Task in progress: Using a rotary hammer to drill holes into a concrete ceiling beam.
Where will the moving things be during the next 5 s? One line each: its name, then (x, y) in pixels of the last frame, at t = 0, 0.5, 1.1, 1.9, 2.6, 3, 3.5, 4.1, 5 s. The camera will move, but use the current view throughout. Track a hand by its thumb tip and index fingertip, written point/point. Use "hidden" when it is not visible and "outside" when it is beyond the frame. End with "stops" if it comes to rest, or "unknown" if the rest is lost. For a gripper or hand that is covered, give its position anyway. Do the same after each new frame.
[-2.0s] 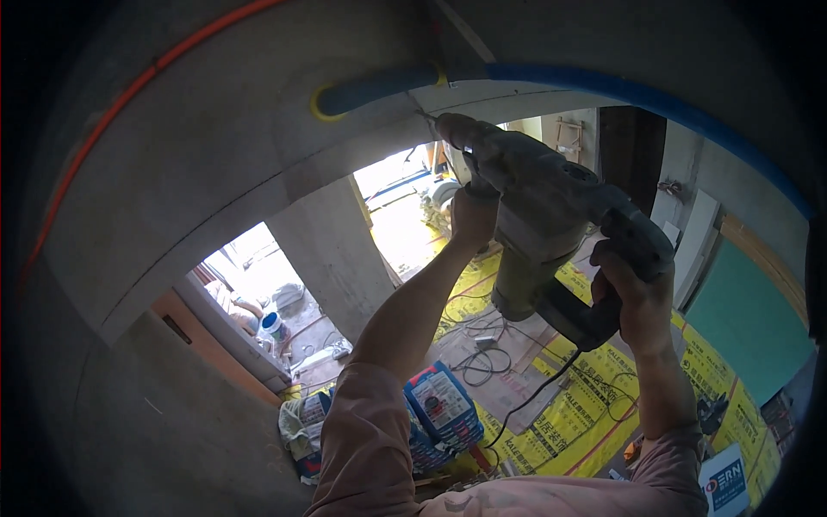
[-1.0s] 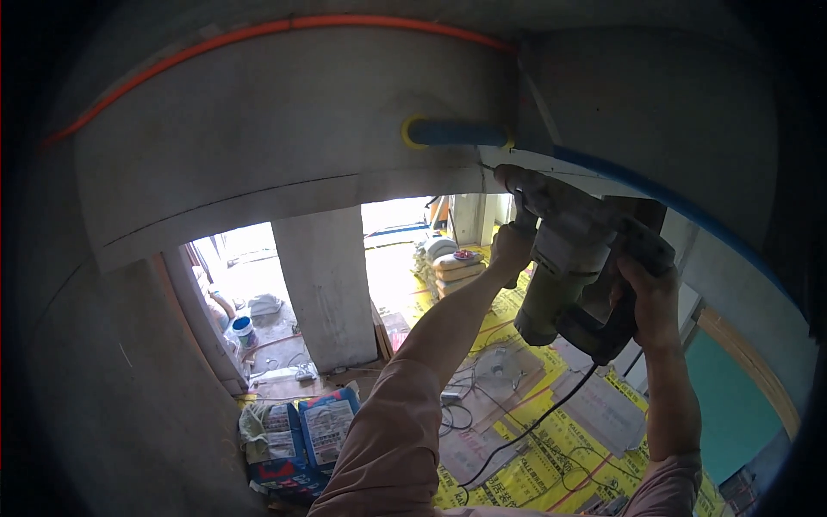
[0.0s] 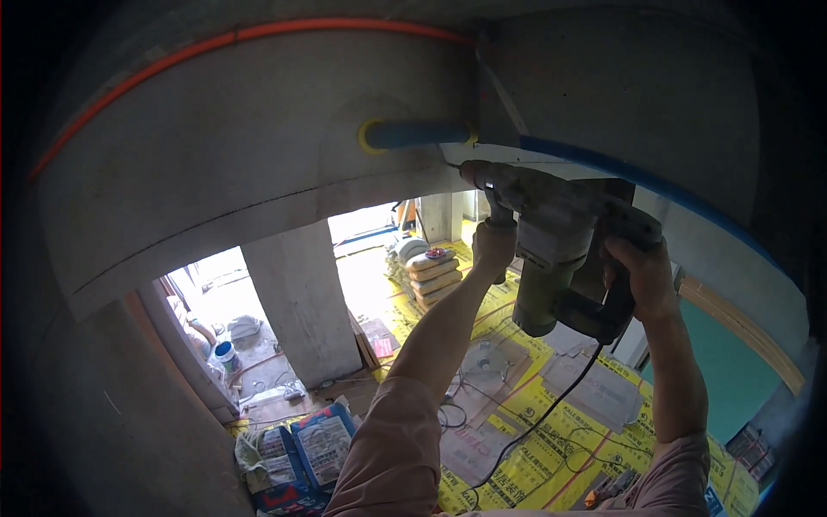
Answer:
left hand: (514, 232)/(501, 234) (519, 225)/(512, 234) (529, 223)/(522, 231) (525, 224)/(522, 233) (528, 223)/(524, 233) (525, 227)/(521, 234) (525, 225)/(521, 230) stops

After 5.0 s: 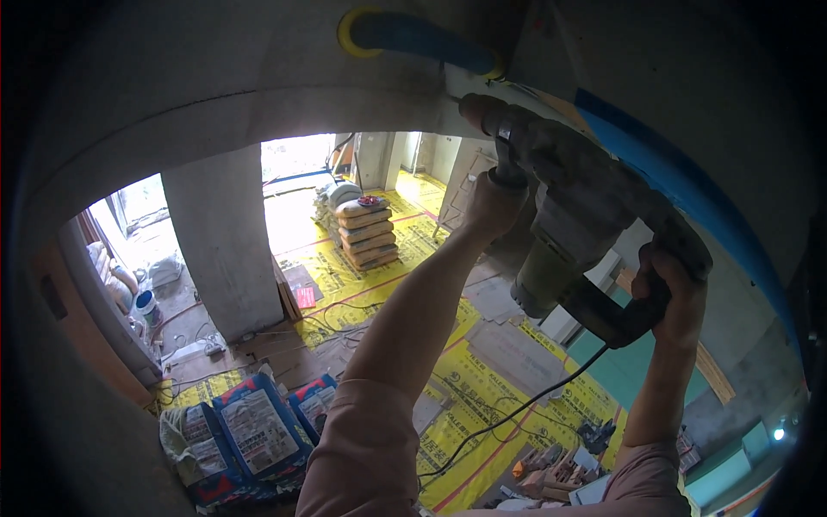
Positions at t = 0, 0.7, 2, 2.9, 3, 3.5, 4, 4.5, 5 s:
grey and green corded rotary hammer: (580, 215) (585, 213) (584, 206) (577, 205) (576, 201) (567, 202) (578, 211) (549, 284) (445, 320)
left hand: (524, 189)/(512, 192) (518, 184)/(512, 193) (521, 182)/(510, 184) (518, 180)/(507, 185) (514, 178)/(504, 181) (506, 187)/(491, 178) (515, 186)/(491, 188) (451, 219)/(457, 221) (321, 224)/(343, 213)
right hand: (657, 255)/(654, 248) (657, 250)/(657, 243) (653, 247)/(652, 236) (645, 246)/(644, 238) (644, 242)/(641, 235) (640, 234)/(635, 233) (664, 240)/(656, 241) (667, 348)/(656, 332) (607, 429)/(594, 415)

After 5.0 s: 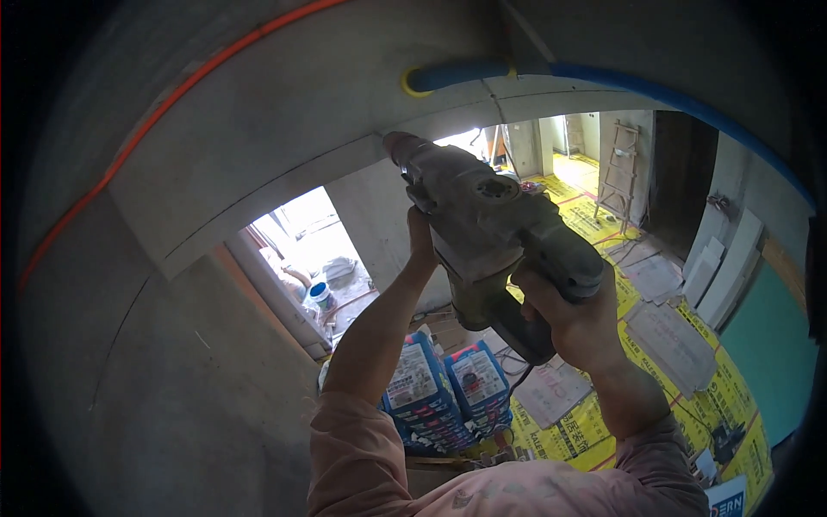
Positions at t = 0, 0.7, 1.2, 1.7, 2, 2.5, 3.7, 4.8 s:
grey and green corded rotary hammer: (485, 239) (483, 226) (480, 211) (480, 207) (495, 193) (489, 186) (488, 164) (502, 178)
left hand: (430, 199)/(443, 191) (435, 193)/(444, 191) (439, 183)/(446, 179) (458, 185)/(451, 185) (467, 176)/(457, 181) (472, 170)/(461, 170) (479, 155)/(472, 144) (463, 163)/(474, 158)
right hand: (524, 279)/(526, 273) (508, 256)/(512, 259) (493, 239)/(493, 235) (498, 242)/(499, 219) (521, 211)/(518, 204) (506, 193)/(508, 185) (479, 160)/(499, 161) (490, 208)/(510, 166)

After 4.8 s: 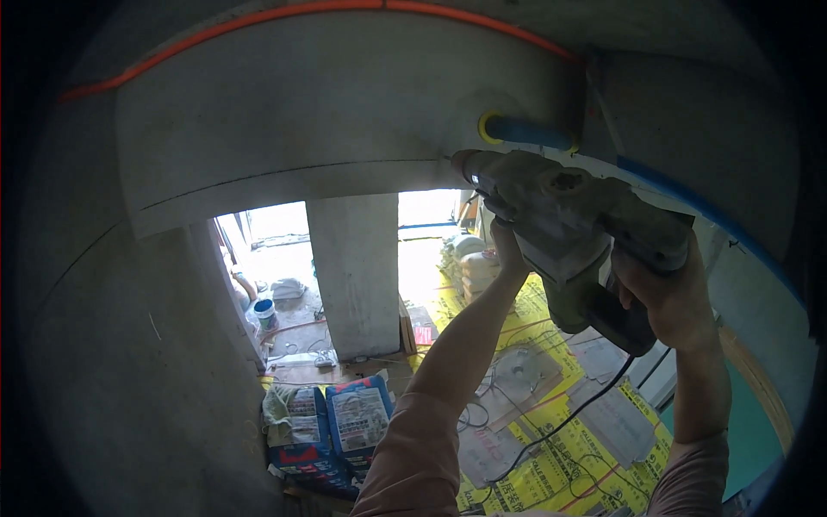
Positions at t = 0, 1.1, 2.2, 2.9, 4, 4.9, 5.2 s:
left hand: (507, 216)/(515, 214) (535, 211)/(533, 203) (526, 210)/(531, 201) (540, 210)/(535, 201) (535, 208)/(525, 197) (523, 203)/(528, 194) (525, 203)/(524, 193)
right hand: (619, 261)/(631, 232) (614, 268)/(616, 247) (603, 292)/(630, 247) (604, 291)/(623, 250) (599, 272)/(614, 242) (594, 275)/(608, 236) (591, 270)/(610, 233)

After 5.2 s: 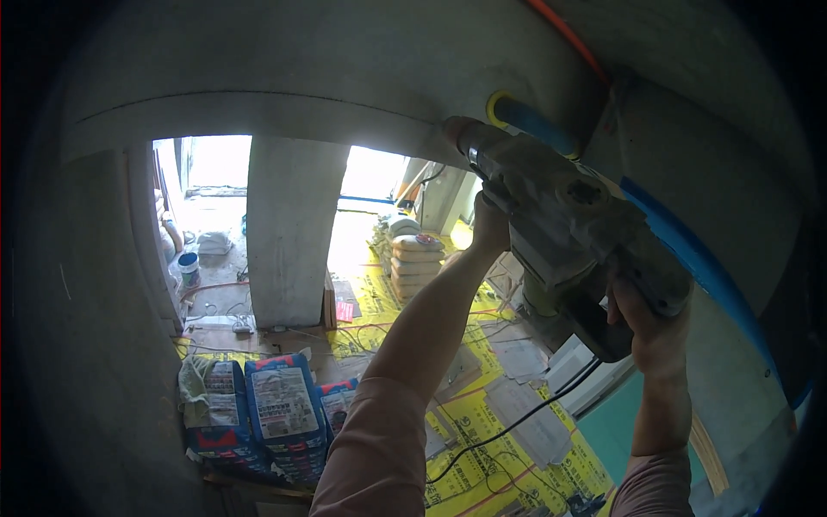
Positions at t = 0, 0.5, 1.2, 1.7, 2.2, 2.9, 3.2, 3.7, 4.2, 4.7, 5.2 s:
grey and green corded rotary hammer: (566, 233) (564, 231) (560, 232) (540, 226) (554, 262) (457, 480) (444, 484) (463, 485) (432, 476) (250, 372) (190, 337)
left hand: (522, 198)/(521, 187) (524, 199)/(514, 185) (517, 197)/(512, 186) (483, 188)/(480, 193) (483, 213)/(483, 212) (433, 435)/(431, 428) (410, 478)/(408, 479) (454, 443)/(467, 453) (454, 447)/(442, 435) outside outside
right hand: (612, 291)/(635, 256) (609, 286)/(629, 255) (606, 280)/(609, 267) (609, 252)/(607, 252) (654, 315)/(646, 302) (501, 498)/(482, 483) (471, 480)/(452, 465) (451, 465)/(430, 459) (420, 462)/(408, 454) (243, 283)/(236, 282) (212, 224)/(207, 228)

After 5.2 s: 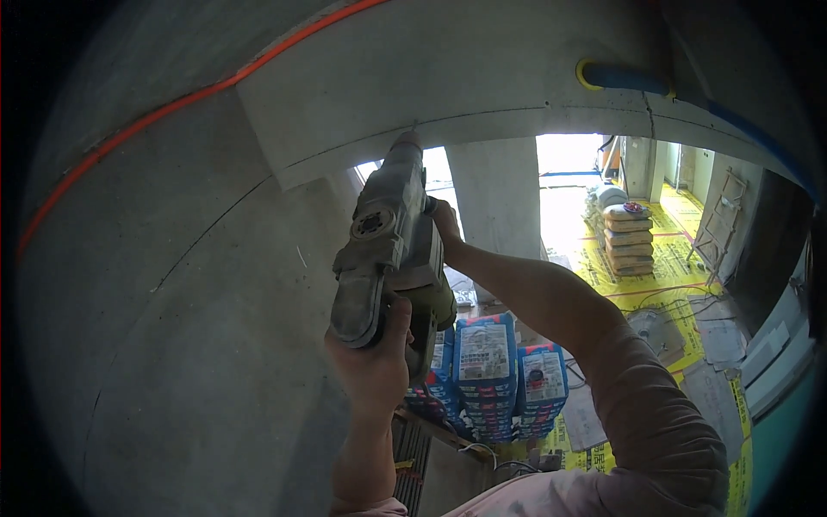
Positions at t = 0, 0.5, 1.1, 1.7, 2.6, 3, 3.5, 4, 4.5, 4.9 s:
grey and green corded rotary hammer: (399, 261) (397, 249) (389, 229) (411, 208) (414, 209) (400, 216) (408, 214) stops
left hand: (405, 303)/(398, 301) (404, 282)/(396, 281) (377, 221)/(376, 222) (446, 165)/(434, 176) (432, 156)/(426, 166) (410, 181)/(406, 183) (416, 165)/(414, 167) (411, 185)/(411, 193) (418, 164)/(422, 167) (409, 170)/(417, 177)
right hand: (414, 207)/(412, 211) (411, 204)/(412, 205) (404, 199)/(414, 194) (422, 191)/(424, 186) (425, 191)/(423, 184) (423, 199)/(420, 191) (419, 194)/(424, 188) stops

